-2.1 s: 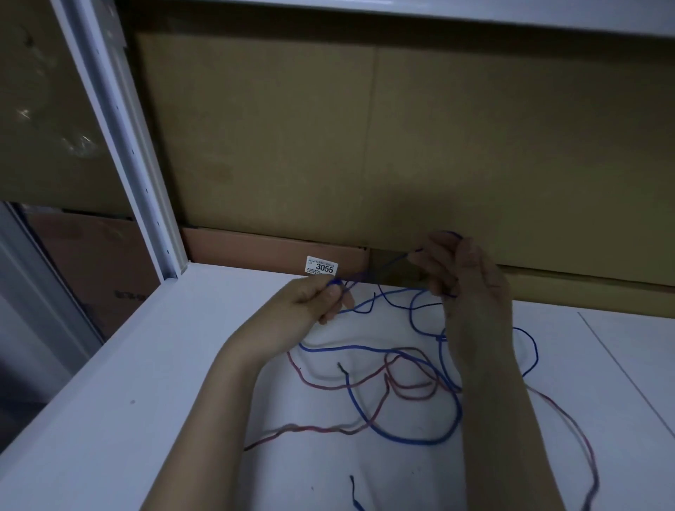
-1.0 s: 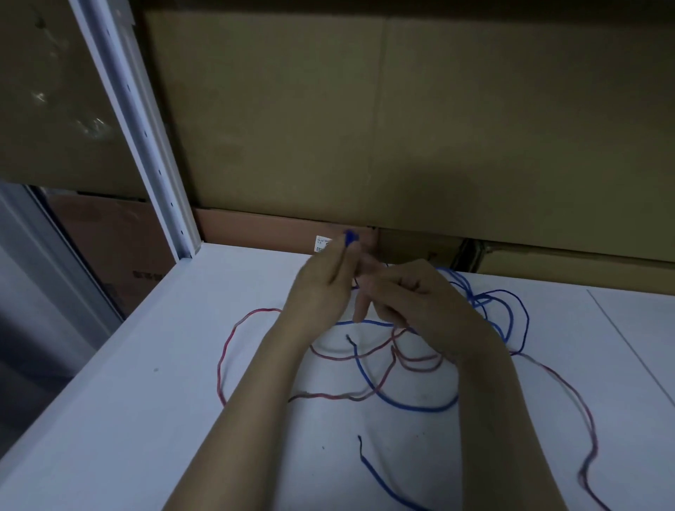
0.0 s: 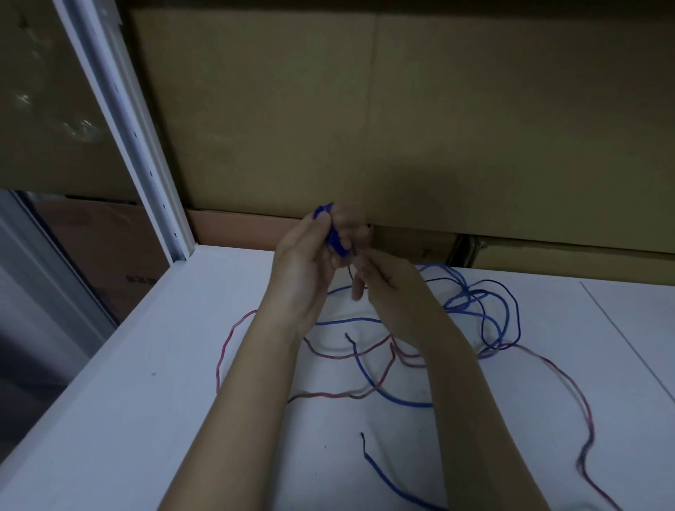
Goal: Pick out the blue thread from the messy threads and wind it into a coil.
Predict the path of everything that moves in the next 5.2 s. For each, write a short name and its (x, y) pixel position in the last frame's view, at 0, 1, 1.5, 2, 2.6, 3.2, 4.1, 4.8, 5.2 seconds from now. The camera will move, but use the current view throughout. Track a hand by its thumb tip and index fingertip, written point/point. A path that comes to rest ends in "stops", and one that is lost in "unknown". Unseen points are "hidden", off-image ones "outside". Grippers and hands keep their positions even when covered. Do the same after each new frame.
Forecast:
thin dark blue thread: (332, 232) (355, 250) (353, 271) (362, 276) (335, 242) (346, 254) (311, 216) (392, 269) (336, 206)
left hand: (330, 215)/(359, 210) (350, 256)/(359, 281) (348, 254)/(355, 288) (369, 263)/(379, 291) (328, 214)/(361, 212) (344, 250)/(346, 280) (316, 214)/(339, 212) (385, 254)/(384, 294) (317, 166)/(349, 164)
right hand: (356, 256)/(343, 280) (378, 241)/(374, 234) (371, 250)/(362, 243) (371, 246)/(364, 243) (362, 257)/(347, 242) (356, 271)/(345, 270) (342, 282)/(330, 298) (404, 253)/(400, 264) (428, 295)/(419, 304)

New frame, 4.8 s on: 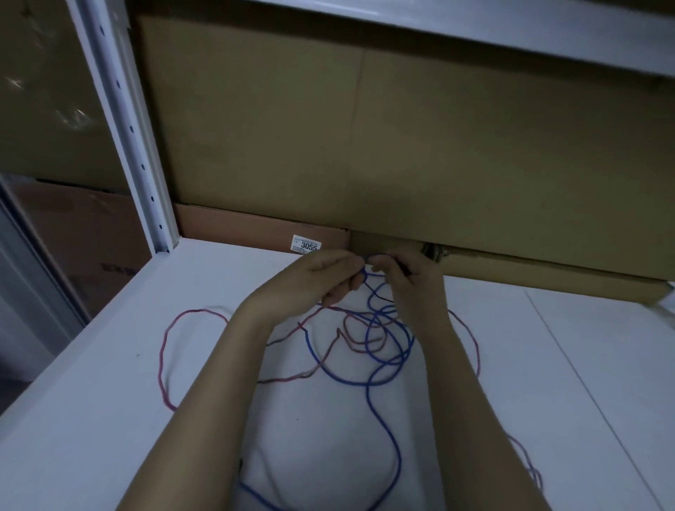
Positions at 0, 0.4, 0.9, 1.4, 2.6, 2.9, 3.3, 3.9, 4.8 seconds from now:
thin dark blue thread: (365, 268) (320, 210) (333, 236) (363, 267) (310, 252) (343, 297) (356, 274) (331, 250) (332, 294)
left hand: (360, 254)/(357, 288) (307, 176)/(334, 177) (342, 242)/(337, 260) (366, 248)/(361, 274) (301, 227)/(341, 240) (342, 283)/(355, 307) (344, 261)/(350, 310) (338, 252)/(361, 267) (322, 284)/(337, 321)
right hand: (376, 255)/(372, 264) (395, 292)/(387, 300) (405, 309)/(395, 300) (489, 190)/(483, 233) (337, 353)/(345, 351) (390, 316)/(372, 308) (397, 268)/(382, 277) (364, 361)/(351, 366) (345, 316)/(330, 327)

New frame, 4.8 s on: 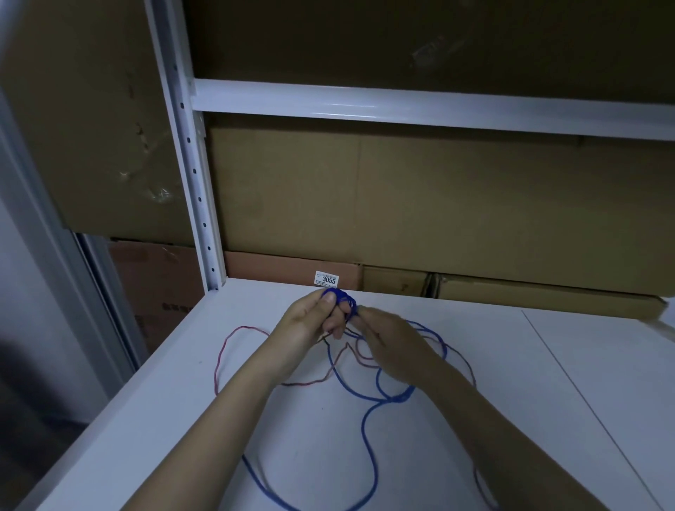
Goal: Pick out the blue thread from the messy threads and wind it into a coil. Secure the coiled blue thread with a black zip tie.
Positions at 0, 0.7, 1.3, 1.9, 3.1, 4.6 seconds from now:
thin dark blue thread: (342, 300) (325, 302) (350, 331) (366, 341) outside outside
left hand: (334, 291)/(345, 314) (320, 284)/(340, 289) (351, 316)/(367, 342) (357, 318)/(357, 346) outside outside
right hand: (353, 318)/(343, 327) (351, 354)/(342, 326) (361, 315)/(361, 316) (373, 335)/(368, 333) outside outside

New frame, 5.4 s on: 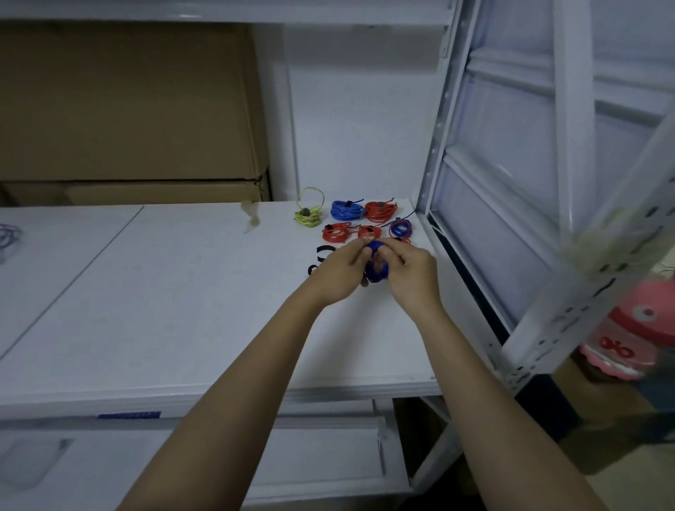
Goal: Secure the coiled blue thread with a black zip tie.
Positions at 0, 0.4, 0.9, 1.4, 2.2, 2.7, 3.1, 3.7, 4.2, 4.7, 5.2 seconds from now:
thin dark blue thread: (376, 262) (384, 259) (378, 261) (370, 278) (374, 276) (373, 287) (366, 282) (359, 281) (344, 284) (333, 278) (338, 277)
black strap tie: (341, 286) (341, 286) (341, 289) (349, 283) (359, 264) (356, 244) (350, 251) (346, 245) (343, 254) (335, 246) (345, 245)
left hand: (367, 245)/(376, 250) (324, 243)/(327, 250) (340, 277)/(340, 274) (346, 278)/(346, 276) (363, 270)/(369, 253) (358, 256)/(362, 251) (359, 253)/(350, 242) (362, 251)/(351, 241) (338, 264)/(342, 245) (334, 253)/(336, 239) (333, 250)/(339, 243)
right hand: (384, 247)/(378, 237) (395, 247)/(386, 239) (385, 248)/(378, 242) (376, 264)/(365, 259) (381, 259)/(370, 247) (375, 267)/(364, 257) (371, 262)/(361, 256) (367, 260)/(358, 249) (358, 264)/(348, 242) (347, 261)/(336, 238) (345, 249)/(347, 234)

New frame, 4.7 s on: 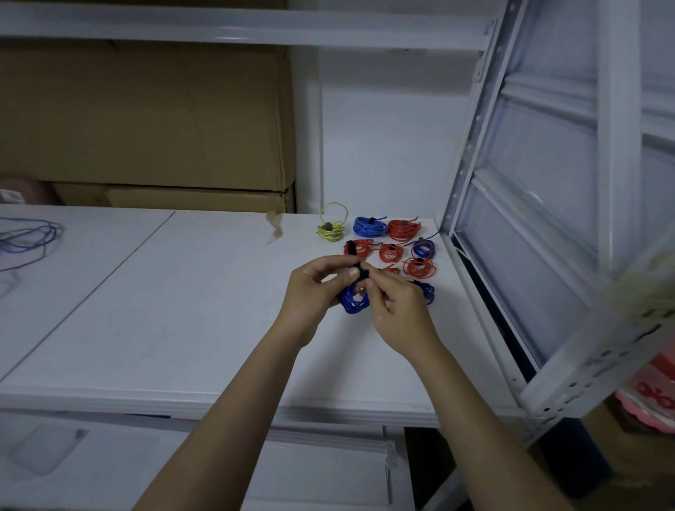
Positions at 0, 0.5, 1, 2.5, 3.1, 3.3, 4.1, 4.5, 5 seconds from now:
thin dark blue thread: (353, 298) (358, 298) (361, 303) (362, 302) (357, 311) (354, 316) (329, 297) (320, 279) (303, 282)
black strap tie: (358, 266) (367, 266) (370, 274) (371, 273) (368, 291) (362, 297) (325, 278) (316, 262) (307, 269)
left hand: (356, 272)/(359, 259) (355, 270)/(361, 263) (356, 275)/(365, 267) (359, 273)/(375, 268) (360, 286)/(368, 280) (356, 297)/(360, 286) (323, 284)/(333, 269) (320, 267)/(319, 257) (303, 260)/(310, 265)
right hand: (368, 282)/(359, 257) (367, 269)/(371, 255) (374, 280)/(372, 272) (369, 285)/(370, 280) (370, 290)/(369, 280) (365, 295)/(363, 286) (335, 282)/(330, 270) (326, 264)/(313, 252) (313, 276)/(303, 261)

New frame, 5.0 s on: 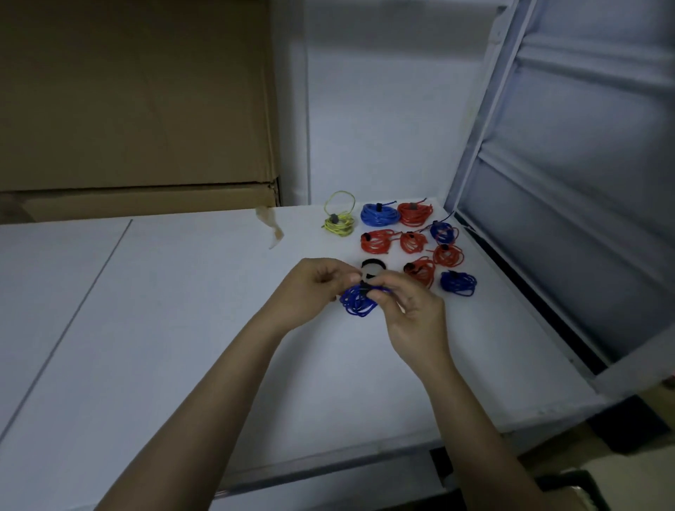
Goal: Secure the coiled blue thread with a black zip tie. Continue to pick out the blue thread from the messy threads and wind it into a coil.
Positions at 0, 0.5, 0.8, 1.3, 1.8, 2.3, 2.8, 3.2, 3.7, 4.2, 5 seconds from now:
thin dark blue thread: (359, 300) (369, 314) (386, 312) (407, 317) (421, 301) (423, 304) hidden hidden hidden hidden hidden
black strap tie: (365, 284) (373, 291) (389, 290) (411, 303) hidden hidden hidden hidden hidden hidden hidden
left hand: (353, 274)/(363, 278) (365, 288)/(367, 275) (382, 284)/(381, 276) (383, 283)/(384, 276) (344, 293)/(345, 284) (79, 337)/(55, 322) outside outside outside outside outside
right hand: (371, 292)/(368, 279) (380, 302)/(376, 292) (393, 294)/(393, 287) (416, 292)/(418, 288) (402, 294)/(406, 284) (183, 293)/(166, 281) outside outside outside outside outside

